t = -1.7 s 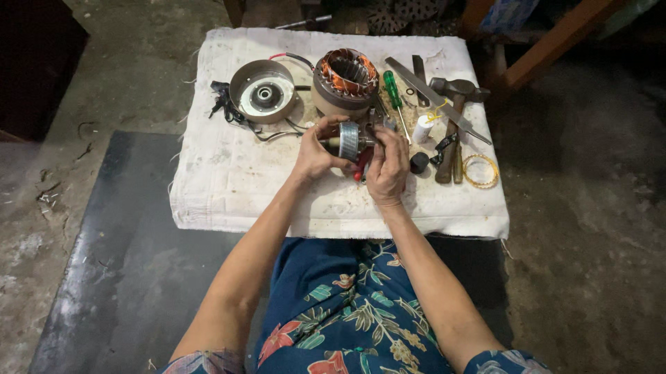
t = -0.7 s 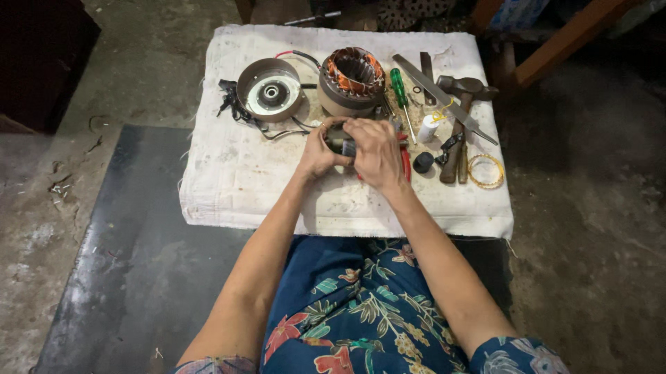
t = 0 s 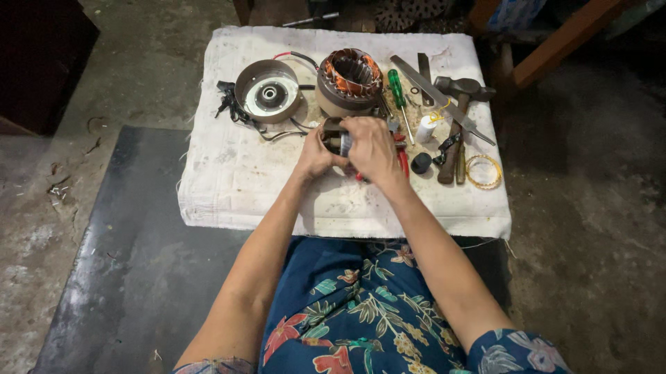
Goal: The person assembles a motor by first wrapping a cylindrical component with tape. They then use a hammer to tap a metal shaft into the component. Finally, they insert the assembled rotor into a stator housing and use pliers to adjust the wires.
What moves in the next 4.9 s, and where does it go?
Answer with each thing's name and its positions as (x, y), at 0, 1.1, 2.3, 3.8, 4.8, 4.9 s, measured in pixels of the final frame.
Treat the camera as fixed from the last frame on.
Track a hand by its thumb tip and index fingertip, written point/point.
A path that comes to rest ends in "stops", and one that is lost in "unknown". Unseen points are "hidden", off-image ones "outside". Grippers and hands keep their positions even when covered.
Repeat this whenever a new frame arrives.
dark piece of sandpaper: (336, 126) (330, 152) (360, 121) (335, 147) (334, 123) (334, 124)
right hand: (355, 130)/(344, 121) (355, 173)/(341, 149) (372, 128)/(367, 119) (352, 158)/(346, 146) (356, 132)/(347, 124) (355, 134)/(346, 125)

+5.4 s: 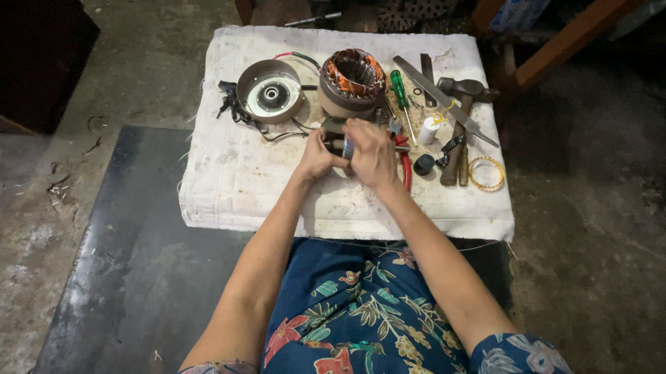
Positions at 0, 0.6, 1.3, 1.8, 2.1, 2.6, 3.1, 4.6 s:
dark piece of sandpaper: (336, 127) (342, 141) (368, 125) (373, 124) (367, 132) (350, 142) (345, 140) (364, 123)
left hand: (348, 166)/(350, 138) (350, 167)/(352, 125) (362, 163)/(357, 132) (359, 165)/(353, 110) (360, 171)/(354, 109) (355, 167)/(356, 126) (354, 171)/(356, 129) (362, 173)/(356, 127)
right hand: (355, 134)/(345, 127) (363, 155)/(352, 140) (382, 135)/(378, 127) (390, 134)/(389, 127) (377, 140)/(377, 133) (350, 151)/(360, 147) (352, 151)/(353, 134) (377, 129)/(372, 124)

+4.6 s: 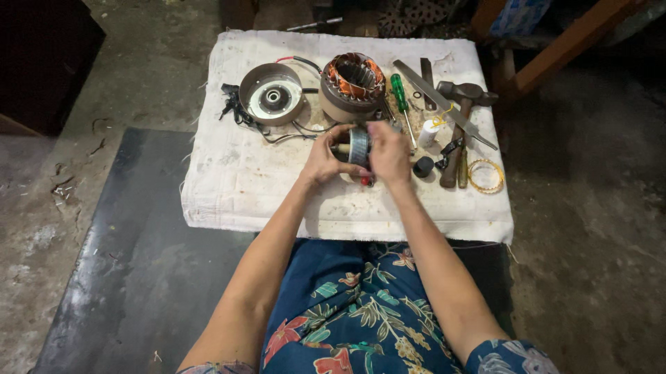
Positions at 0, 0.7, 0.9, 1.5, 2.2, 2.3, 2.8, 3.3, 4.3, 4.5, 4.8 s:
silver motor rotor with shaft: (358, 148) (341, 137) stops
dark piece of sandpaper: (363, 125) (385, 120) (376, 122) (364, 127) (366, 126) (384, 120) (368, 128) (367, 133) (368, 136) (368, 134) (389, 137)
left hand: (361, 174)/(355, 129) (349, 150)/(340, 126) (350, 155)/(341, 128) stops
right hand: (376, 131)/(371, 126) (398, 137)/(389, 123) (380, 145)/(376, 126) (380, 150)/(372, 127) (378, 154)/(373, 132) (384, 146)/(381, 125) (380, 151)/(370, 131) (376, 140)/(372, 136) (377, 147)/(367, 134) (373, 141)/(369, 135) (382, 145)/(383, 136)

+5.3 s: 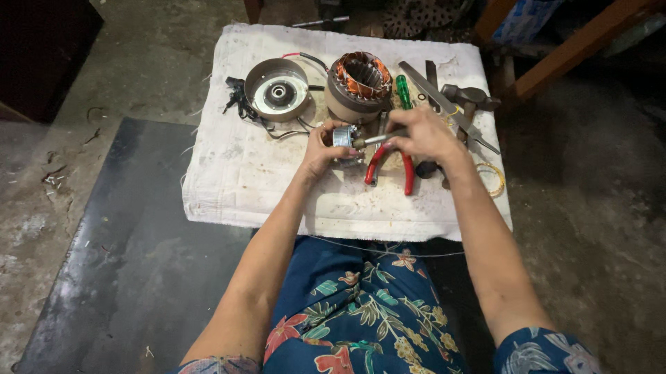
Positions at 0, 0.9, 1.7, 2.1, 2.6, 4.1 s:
dark piece of sandpaper: (395, 131) (374, 135) (383, 132) (386, 130) (417, 106) (364, 122)
left hand: (352, 153)/(350, 127) (350, 153)/(349, 128) (348, 151)/(348, 127) (348, 149)/(349, 127) (338, 141)/(340, 122) (349, 155)/(360, 125)
right hand: (386, 146)/(390, 135) (373, 145)/(372, 135) (379, 142)/(377, 130) (376, 144)/(380, 134) (407, 113)/(408, 99) (364, 106)/(375, 113)

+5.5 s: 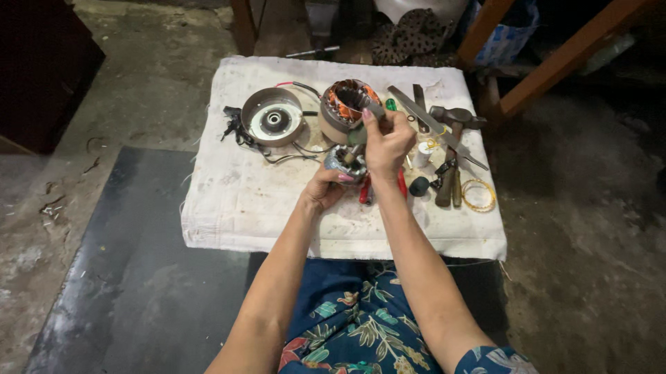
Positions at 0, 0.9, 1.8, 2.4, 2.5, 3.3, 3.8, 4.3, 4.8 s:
dark piece of sandpaper: (365, 124) (362, 135) (358, 145) (360, 142) (367, 138) (368, 136) (372, 132) (362, 142) (362, 145)
right hand: (366, 112)/(374, 117) (362, 122)/(371, 130) (356, 134)/(360, 134) (360, 132)/(366, 130) (366, 125)/(373, 128) (371, 122)/(378, 132) (372, 122)/(380, 129) (366, 127)/(375, 137) (363, 133)/(369, 136)

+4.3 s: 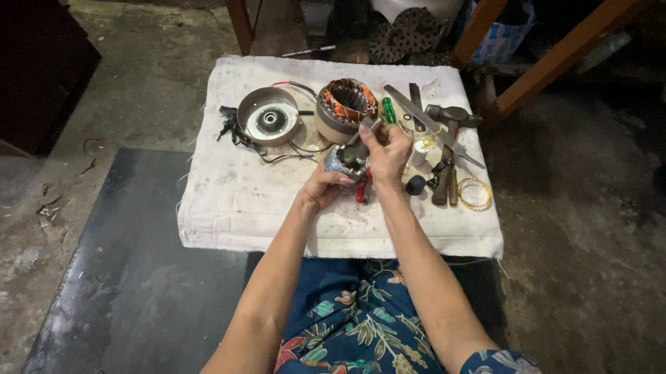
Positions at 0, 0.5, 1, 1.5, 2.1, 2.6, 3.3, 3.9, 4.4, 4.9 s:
left hand: (348, 180)/(355, 148) (348, 179)/(356, 145) (347, 180)/(353, 146) (347, 179)/(354, 147) (347, 181)/(354, 146) (346, 178)/(354, 147) (339, 168)/(356, 162) (341, 168)/(359, 159) (343, 173)/(355, 147) (341, 171)/(353, 148)
right hand: (363, 126)/(373, 135) (361, 132)/(367, 134) (366, 123)/(372, 128) (369, 121)/(374, 127) (363, 127)/(368, 132) (362, 125)/(368, 128) (360, 124)/(367, 124) (361, 122)/(367, 126) (363, 120)/(370, 121) (353, 124)/(358, 126)

